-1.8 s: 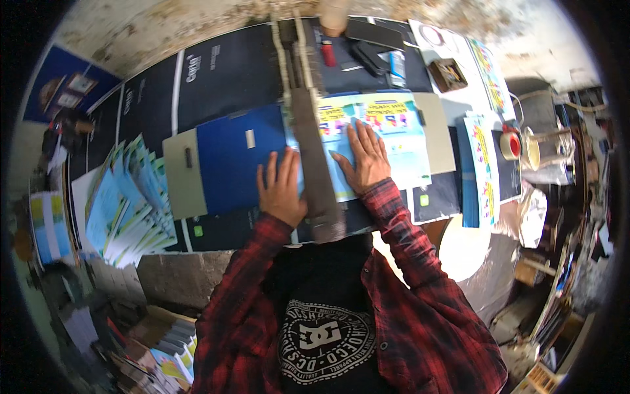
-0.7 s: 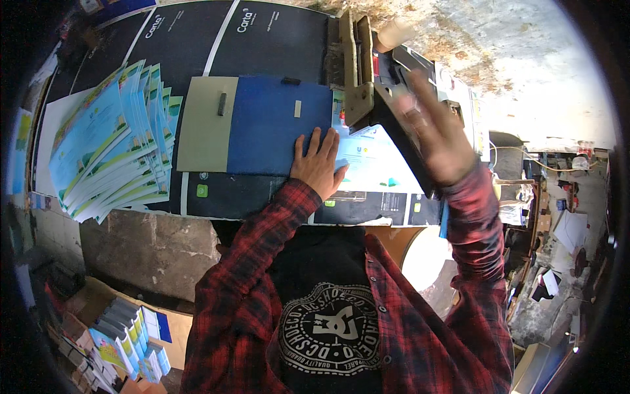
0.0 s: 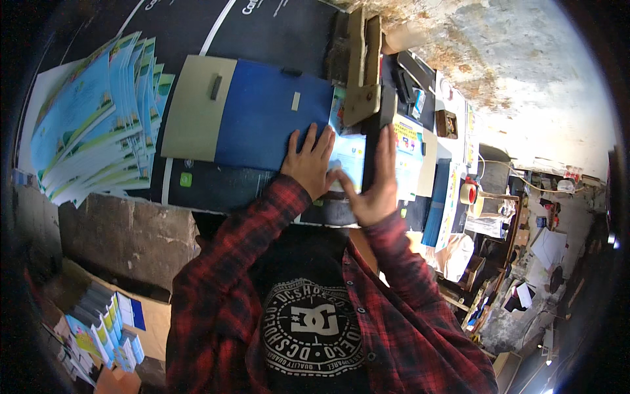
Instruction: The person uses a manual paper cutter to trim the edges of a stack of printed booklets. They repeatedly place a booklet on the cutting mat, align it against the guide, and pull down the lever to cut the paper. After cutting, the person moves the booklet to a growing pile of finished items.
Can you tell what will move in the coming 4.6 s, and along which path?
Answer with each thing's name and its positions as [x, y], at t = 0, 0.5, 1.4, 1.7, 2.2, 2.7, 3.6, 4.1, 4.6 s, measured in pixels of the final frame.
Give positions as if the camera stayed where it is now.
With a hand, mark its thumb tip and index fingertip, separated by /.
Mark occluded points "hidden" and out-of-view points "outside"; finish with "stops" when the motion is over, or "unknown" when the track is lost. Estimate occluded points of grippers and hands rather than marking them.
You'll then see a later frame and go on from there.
blue printed booklet: [360, 150] [377, 147] [356, 137] [351, 142] [354, 143] [314, 131] [311, 134] [319, 133] [321, 133]
long brown metal lever handle: [378, 143] [408, 140] [408, 140] [373, 142] [411, 152] [411, 152] [411, 152] [411, 149] [369, 144]
left hand: [337, 164]/[331, 129] [339, 162]/[343, 132] [308, 152]/[311, 124] [309, 156]/[314, 127] [301, 145]/[297, 116] [261, 108]/[258, 110] [305, 163]/[298, 125] [310, 159]/[302, 124] [313, 158]/[305, 123]
right hand: [344, 170]/[387, 127] [401, 161]/[424, 148] [428, 120]/[431, 94] [340, 167]/[383, 133] [396, 124]/[403, 105] [339, 162]/[373, 138] [340, 157]/[356, 129] [407, 114]/[420, 89] [333, 165]/[378, 129]

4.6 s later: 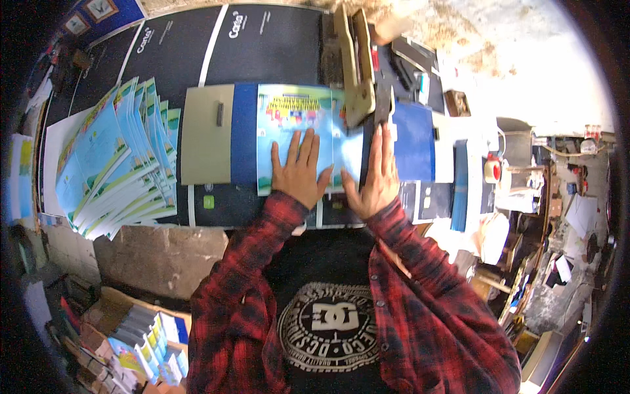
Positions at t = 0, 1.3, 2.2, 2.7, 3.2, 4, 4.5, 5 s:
blue printed booklet: [332, 140] [307, 136] [300, 138] [296, 139] [97, 122] [98, 156] stops
blue printed booklet: hidden hidden hidden hidden hidden [458, 178] [461, 176] [436, 201]
long brown metal lever handle: [377, 143] [421, 130] [386, 137] [409, 143] stops
left hand: [329, 164]/[314, 133] [300, 165]/[284, 134] [296, 164]/[280, 133] [229, 136]/[218, 140] [49, 197]/[48, 185] unknown
right hand: [346, 170]/[381, 126] [391, 132]/[388, 122] [360, 172]/[386, 117] [369, 155]/[374, 139] [413, 193]/[411, 179] [453, 190]/[471, 186] [455, 188]/[475, 185] [452, 205]/[453, 210]

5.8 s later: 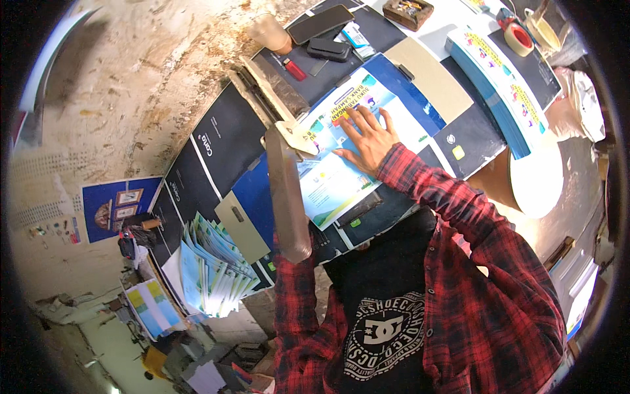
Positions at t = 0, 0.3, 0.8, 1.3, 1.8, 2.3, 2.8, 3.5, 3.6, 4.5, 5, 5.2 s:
blue printed booklet: [346, 148] [351, 145] [346, 156] [353, 149] [356, 143] [362, 144] [369, 137] [374, 146] stops
left hand: [290, 188]/[296, 183] [283, 192]/[291, 192] [285, 194]/[294, 187] [289, 185]/[298, 184] [291, 182]/[301, 181] [302, 176]/[309, 176] [307, 180]/[310, 178] [310, 193]/[315, 193] [312, 191]/[316, 191] stops
right hand: [340, 150]/[344, 120] [345, 155]/[350, 121] [377, 114]/[394, 98] [389, 102]/[405, 87] [344, 157]/[348, 119] [354, 144]/[360, 106] [333, 163]/[335, 126] [356, 69]/[341, 66] [355, 69]/[340, 69] [353, 74]/[338, 70] [366, 90]/[342, 79] [366, 91]/[344, 78]

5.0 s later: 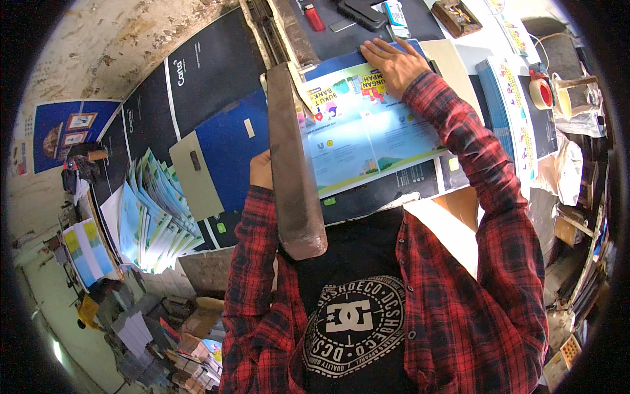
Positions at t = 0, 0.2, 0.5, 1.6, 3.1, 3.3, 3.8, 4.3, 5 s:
blue printed booklet: [366, 128] [367, 128] [368, 127] [332, 134] [371, 110] stops
left hand: [286, 151]/[290, 153] [287, 150]/[292, 152] [288, 150]/[294, 150] [258, 165]/[261, 160] [291, 126]/[299, 129] [308, 125]/[308, 134] [312, 130]/[304, 124] [312, 138]/[302, 130] [305, 140]/[300, 126]
right hand: [383, 67]/[362, 47] [383, 68]/[365, 47] [382, 69]/[365, 47] [338, 141]/[354, 105] [327, 123]/[336, 93] [329, 122]/[332, 94] [345, 120]/[345, 85] [336, 121]/[344, 88] [346, 115]/[360, 83]

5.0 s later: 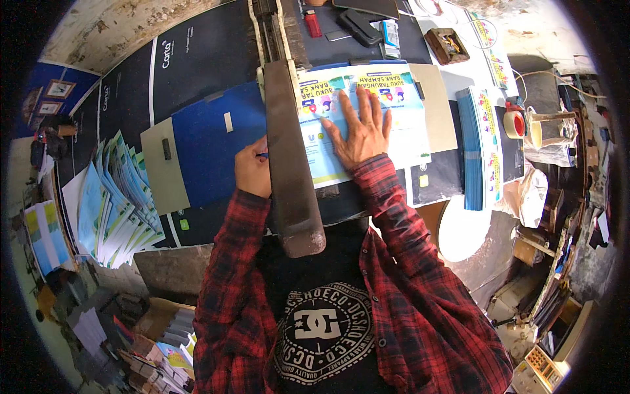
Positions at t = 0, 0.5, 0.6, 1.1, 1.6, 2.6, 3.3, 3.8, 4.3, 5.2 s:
blue printed booklet: [354, 123] [354, 123] [353, 122] [350, 123] [354, 120] [350, 119] [347, 122] [341, 126] [349, 127] [342, 121]
long brown metal lever handle: [290, 160] [290, 160] [290, 160] [290, 160] [290, 160] [290, 160] [290, 160] [298, 141] [310, 137] [350, 115]
left hand: [283, 142]/[279, 128] [281, 141]/[280, 130] [282, 141]/[282, 129] [289, 145]/[276, 136] [295, 159]/[280, 132] [238, 113]/[220, 95] [295, 155]/[284, 130] [298, 155]/[286, 129] [299, 157]/[289, 129] [289, 159]/[286, 128]
right hand: [327, 123]/[346, 93] [378, 113]/[424, 97] [377, 112]/[422, 96] [347, 119]/[353, 98] [323, 124]/[324, 102] [347, 125]/[350, 97] [349, 124]/[354, 95] [264, 160]/[276, 98] [286, 169]/[300, 117] [391, 119]/[416, 92]

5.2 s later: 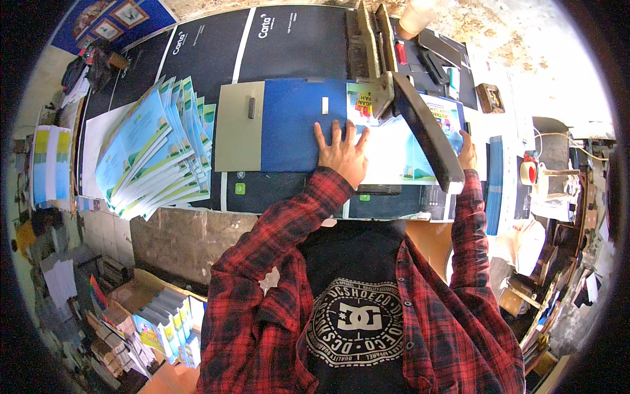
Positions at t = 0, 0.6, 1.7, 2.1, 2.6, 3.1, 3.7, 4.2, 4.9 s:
blue printed booklet: [406, 138] [396, 135] [389, 138] [393, 136] [365, 137] [350, 136] [353, 136] [358, 134] [358, 132]
long brown metal lever handle: [427, 132] [427, 132] [394, 133] [429, 134] [429, 134] [429, 134] [429, 134] [409, 124] [426, 126]
left hand: [361, 156]/[366, 129] [374, 162]/[364, 129] [372, 163]/[363, 129] [368, 154]/[352, 126] [302, 125]/[300, 127] [281, 122]/[281, 126] [359, 164]/[346, 130] stops
right hand: [439, 148]/[462, 131] [436, 142]/[450, 128] [376, 163]/[407, 119] [427, 123]/[429, 105] [398, 167]/[407, 133] [372, 165]/[386, 130] [392, 156]/[402, 129] [378, 150]/[415, 102] [414, 133]/[418, 102]

